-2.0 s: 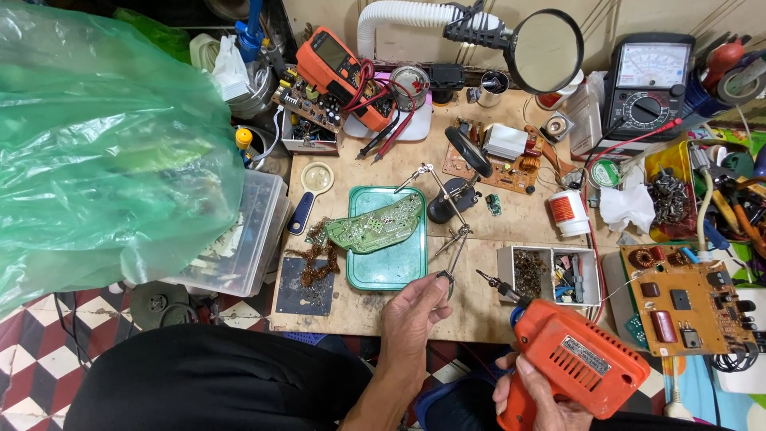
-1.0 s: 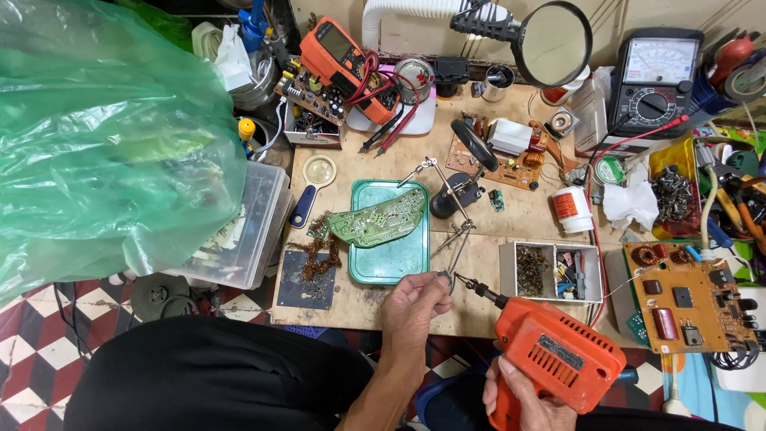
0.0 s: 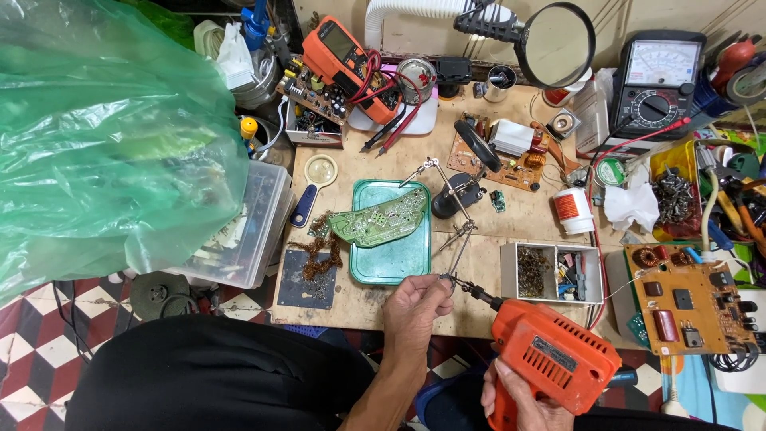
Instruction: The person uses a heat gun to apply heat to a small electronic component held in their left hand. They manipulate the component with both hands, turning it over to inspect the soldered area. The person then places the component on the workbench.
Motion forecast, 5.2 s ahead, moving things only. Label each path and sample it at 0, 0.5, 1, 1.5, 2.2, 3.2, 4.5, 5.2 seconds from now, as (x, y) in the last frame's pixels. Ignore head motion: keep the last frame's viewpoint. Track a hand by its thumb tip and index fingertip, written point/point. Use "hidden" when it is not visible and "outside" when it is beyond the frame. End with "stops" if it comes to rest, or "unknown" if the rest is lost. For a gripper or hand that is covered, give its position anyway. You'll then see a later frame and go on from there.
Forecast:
orange soldering gun: (548, 356) (552, 355) (548, 355) (549, 354) (560, 354) (549, 357) (586, 359) (572, 362)
small black chip: (446, 279) (446, 279) (446, 279) (448, 280) (446, 277) (441, 275) (469, 279) (462, 282)
left hand: (447, 282)/(443, 281) (446, 283)/(442, 281) (447, 284)/(441, 281) (446, 287)/(443, 282) (448, 281)/(443, 276) (442, 280)/(438, 276) (467, 288)/(462, 281) (459, 286)/(455, 280)
right hand: (498, 357)/(493, 373) (502, 356)/(497, 367) (500, 357)/(495, 376) (500, 353)/(492, 372) (509, 354)/(502, 361) (501, 359)/(497, 369) (527, 355)/(522, 354) (512, 363)/(537, 331)

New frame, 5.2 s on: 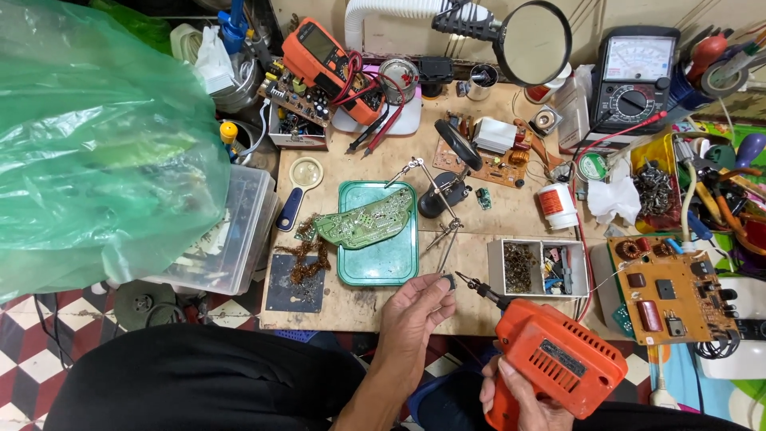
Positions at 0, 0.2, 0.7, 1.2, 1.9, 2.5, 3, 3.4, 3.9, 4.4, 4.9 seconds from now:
orange soldering gun: (554, 356) (552, 355) (550, 353) (548, 353) (561, 352) (555, 267) stops
small black chip: (449, 280) (449, 280) (448, 279) (448, 279) (445, 280) (434, 270) (427, 276) (409, 288) (353, 261) (375, 264) (377, 270)
left hand: (445, 284)/(442, 278) (444, 284)/(443, 277) (444, 283)/(442, 277) (442, 283)/(442, 278) (442, 281)/(441, 277) (427, 271)/(430, 263) (416, 280)/(416, 269) (394, 293)/(394, 278) (341, 267)/(339, 260) (361, 265)/(361, 260) (364, 271)/(362, 265)
right hand: (500, 358)/(523, 325) (500, 357)/(497, 364) (501, 356)/(502, 351) (500, 356)/(502, 349) (508, 351)/(509, 342) (531, 267)/(525, 284) (570, 292)/(586, 304) (438, 305)/(435, 285) (372, 271)/(366, 261) (393, 270)/(388, 262) (395, 269)/(389, 262)

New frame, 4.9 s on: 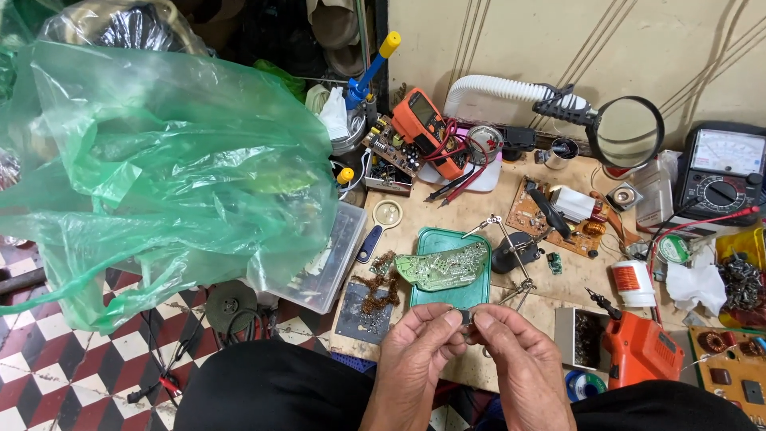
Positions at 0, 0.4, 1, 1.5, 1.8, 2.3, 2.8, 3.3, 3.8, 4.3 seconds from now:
small black chip: (464, 317) (465, 325) (459, 334) (455, 337) stops
left hand: (455, 316)/(451, 310) (457, 319)/(455, 316) (452, 326)/(457, 317) stops
right hand: (480, 319)/(473, 311) (481, 324)/(472, 318) (473, 347)/(467, 333) (466, 353)/(462, 336) stops

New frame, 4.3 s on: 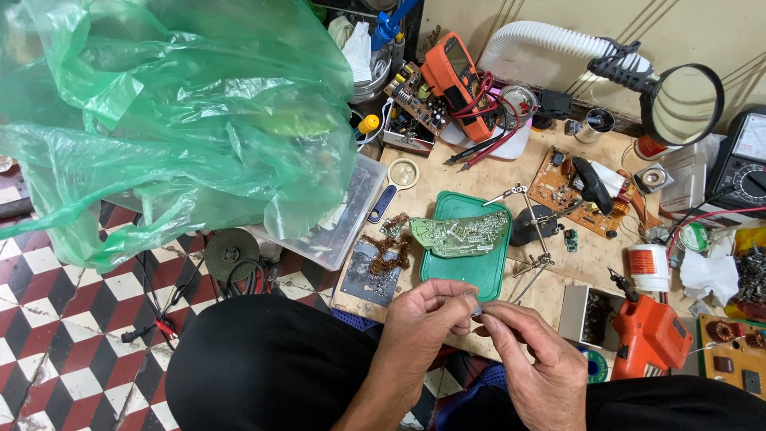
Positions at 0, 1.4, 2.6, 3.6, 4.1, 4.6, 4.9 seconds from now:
small black chip: (476, 309) (477, 310) (477, 311) (491, 294) (500, 290) (499, 304) (504, 301)
left hand: (473, 298)/(478, 293) (472, 300)/(477, 293) (472, 301)/(477, 294) (491, 298)/(486, 267) (500, 292)/(494, 266) (500, 304)/(495, 280) (502, 309)/(495, 300)
right hand: (486, 322)/(482, 309) (486, 323)/(483, 310) (486, 323)/(483, 309) (503, 302)/(495, 290) (510, 297)/(505, 285) (509, 299)/(502, 298) (518, 300)/(511, 296)

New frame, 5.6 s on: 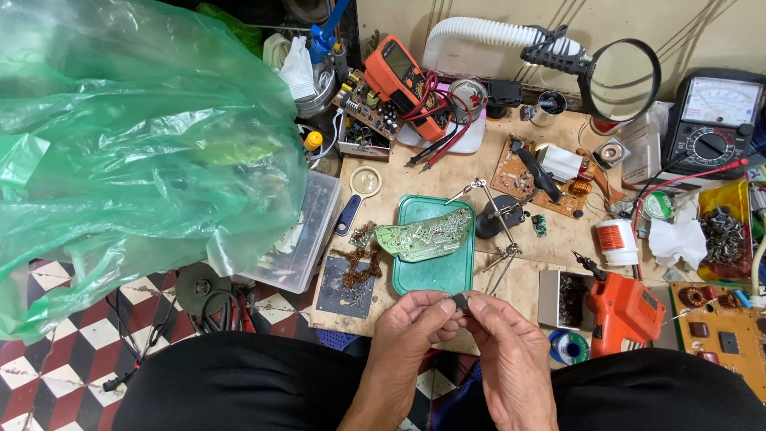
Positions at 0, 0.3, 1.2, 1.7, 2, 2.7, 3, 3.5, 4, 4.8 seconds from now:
orange soldering gun: (625, 309) (625, 309) (625, 309) (625, 309) (625, 309) (625, 309) (625, 309) (625, 309) (629, 310) (683, 383)
small black chip: (460, 300) (459, 303) (452, 305) (448, 307) (448, 309) (456, 305) (458, 304) (496, 302) (553, 309) (551, 304)
left hand: (453, 304)/(452, 300) (450, 303)/(452, 300) (443, 304)/(448, 295) (437, 308)/(442, 297) (437, 308)/(442, 298) (452, 306)/(454, 304) (454, 301)/(458, 302) (493, 299)/(489, 297) (554, 304)/(542, 305) (546, 304)/(536, 302)
right hand: (475, 303)/(466, 296) (476, 304)/(468, 297) (471, 306)/(460, 300) (466, 307)/(455, 305) (463, 307)/(454, 306) (471, 303)/(461, 306) (476, 305)/(465, 308) (671, 353)/(679, 352) (606, 314)/(589, 321) (625, 367)/(650, 354)

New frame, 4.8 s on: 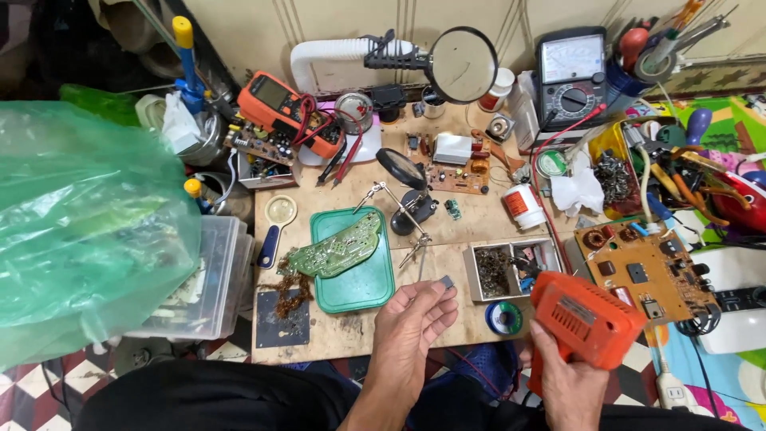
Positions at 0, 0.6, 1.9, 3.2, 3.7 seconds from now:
orange soldering gun: (580, 323) (520, 274) (510, 276) (442, 271) (442, 271)
small black chip: (446, 283) (393, 137) hidden hidden hidden
helping-hands stand with magnifier: (413, 201) (413, 201) (404, 220) (408, 188) (350, 181)
left hand: (439, 284)/(437, 284) (390, 152)/(386, 151) (394, 274)/(387, 269) (367, 282)/(349, 266) (373, 281)/(353, 269)
right hand: (535, 322)/(557, 303) (490, 276)/(479, 303) (481, 282)/(478, 323) (431, 176)/(426, 174) (357, 160)/(355, 157)

